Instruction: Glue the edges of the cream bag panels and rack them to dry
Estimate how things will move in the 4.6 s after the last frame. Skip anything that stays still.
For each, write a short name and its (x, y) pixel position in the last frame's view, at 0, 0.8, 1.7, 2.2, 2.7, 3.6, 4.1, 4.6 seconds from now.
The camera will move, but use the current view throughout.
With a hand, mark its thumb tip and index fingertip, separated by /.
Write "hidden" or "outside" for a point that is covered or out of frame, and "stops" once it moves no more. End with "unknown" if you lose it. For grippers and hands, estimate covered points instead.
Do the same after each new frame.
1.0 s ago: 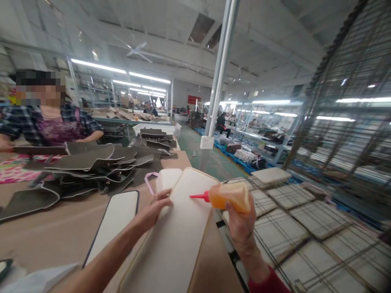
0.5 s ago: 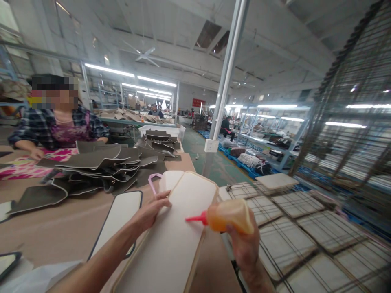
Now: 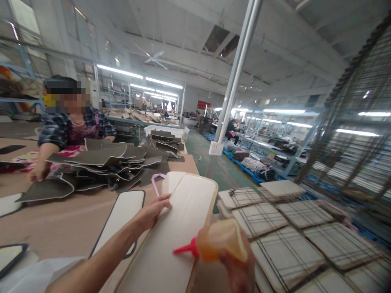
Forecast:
glue squeeze bottle with red nozzle: (219, 242) (273, 225) (286, 215) (282, 221) (232, 232) outside outside outside
cream rounded bag panel: (173, 236) (165, 226) (158, 239) (169, 243) (179, 244) (263, 245) (262, 242) (242, 188)
left hand: (173, 207)/(179, 195) (161, 206)/(168, 192) (155, 214)/(170, 199) (168, 214)/(179, 199) (179, 204)/(183, 192) (262, 215)/(256, 205) (260, 217)/(258, 210) (254, 206)/(249, 194)
right hand: (221, 249)/(228, 223) (274, 230)/(274, 217) (289, 231)/(287, 193) (280, 221)/(281, 205) (233, 233)/(243, 215) unknown

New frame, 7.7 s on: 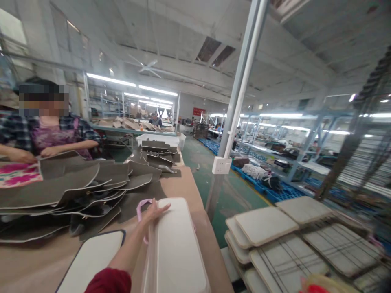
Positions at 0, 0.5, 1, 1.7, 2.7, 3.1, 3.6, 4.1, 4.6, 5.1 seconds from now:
cream rounded bag panel: (177, 248) (182, 248) outside outside hidden hidden hidden hidden hidden hidden
left hand: (174, 203)/(164, 198) (170, 205)/(164, 205) (168, 260)/(161, 241) (164, 256)/(162, 240) unknown

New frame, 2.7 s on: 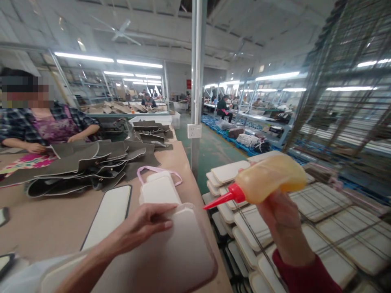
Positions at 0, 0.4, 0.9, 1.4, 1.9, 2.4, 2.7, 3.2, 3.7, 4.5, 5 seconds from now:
glue squeeze bottle with red nozzle: (266, 180) (221, 184) (172, 194) (172, 210) (192, 214) (189, 215) (189, 218) (198, 224) (198, 229) (196, 233) (203, 230)
cream rounded bag panel: (150, 256) (100, 266) (70, 272) (63, 283) (64, 280) (62, 286) (62, 286) (66, 280) (67, 275) (70, 266) (82, 261)
left hand: (177, 224)/(182, 213) (142, 242)/(160, 235) (98, 260)/(126, 253) (87, 285)/(124, 271) (95, 262)/(130, 251) (99, 248)/(129, 243) (105, 240)/(132, 236) (113, 229)/(134, 227) (115, 224)/(135, 222) (115, 217)/(130, 218) (121, 202)/(138, 196)
right hand: (270, 182)/(266, 162) (222, 195)/(220, 164) (169, 205)/(177, 171) (170, 227)/(178, 185) (189, 233)/(198, 188) (185, 233)/(198, 192) (185, 233)/(195, 200) (194, 240)/(203, 199) (193, 249)/(201, 201) (185, 250)/(198, 203) (194, 246)/(215, 200)

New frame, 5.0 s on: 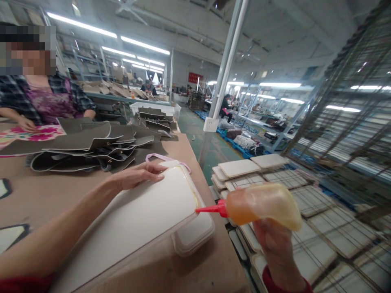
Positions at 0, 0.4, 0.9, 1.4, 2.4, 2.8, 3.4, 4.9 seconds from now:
glue squeeze bottle with red nozzle: (260, 205) (258, 199) (258, 194) (256, 193) (257, 199) (257, 204) (253, 207) (246, 217)
cream rounded bag panel: (131, 228) (145, 219) (158, 216) (163, 216) (164, 219) (167, 218) (168, 215) (164, 201)
left hand: (165, 180)/(175, 177) (168, 176)/(175, 170) (175, 174)/(180, 166) (178, 171)/(180, 164) (180, 164)/(182, 162) (181, 161)/(182, 159) (176, 158)/(177, 156) (160, 158)/(162, 155)
right hand: (258, 215)/(265, 183) (254, 204)/(269, 188) (254, 199)/(266, 183) (254, 198)/(263, 183) (256, 205)/(260, 180) (256, 212)/(258, 186) (253, 215)/(255, 183) (246, 227)/(245, 191)

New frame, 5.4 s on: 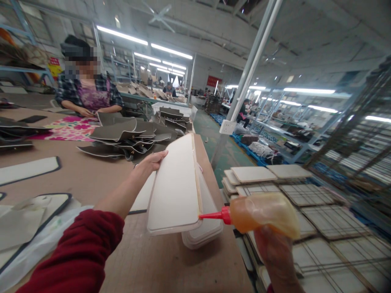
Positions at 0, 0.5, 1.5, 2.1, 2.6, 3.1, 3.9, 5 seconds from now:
glue squeeze bottle with red nozzle: (261, 214) (253, 215) (272, 160) (258, 176) (261, 192) (230, 214) (264, 184) (225, 210)
cream rounded bag panel: (175, 187) (183, 179) (176, 192) (175, 193) (170, 174) (177, 187) (183, 207) (175, 187)
left hand: (169, 154)/(172, 151) (167, 154)/(169, 151) (185, 154)/(187, 146) (182, 154)/(186, 148) (144, 157)/(147, 152) (149, 184)/(151, 177) (165, 167)/(170, 164) (152, 188)/(150, 184)
right hand: (255, 219)/(261, 204) (247, 225)/(258, 212) (271, 164)/(284, 154) (257, 184)/(264, 167) (272, 196)/(262, 185) (241, 215)/(236, 207) (266, 189)/(266, 177) (234, 212)/(227, 203)

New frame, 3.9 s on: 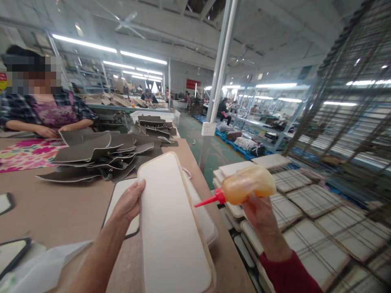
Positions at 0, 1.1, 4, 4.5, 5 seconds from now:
glue squeeze bottle with red nozzle: (246, 186) (214, 219) (282, 206) (282, 212) (285, 218)
cream rounded bag panel: (171, 224) (163, 201) hidden (157, 239) (154, 237)
left hand: (146, 183)/(151, 179) (136, 209)/(134, 203) unknown
right hand: (247, 191)/(247, 177) (222, 219)/(215, 211) (286, 217)/(277, 189) (286, 224)/(276, 191) (289, 229)/(274, 195)

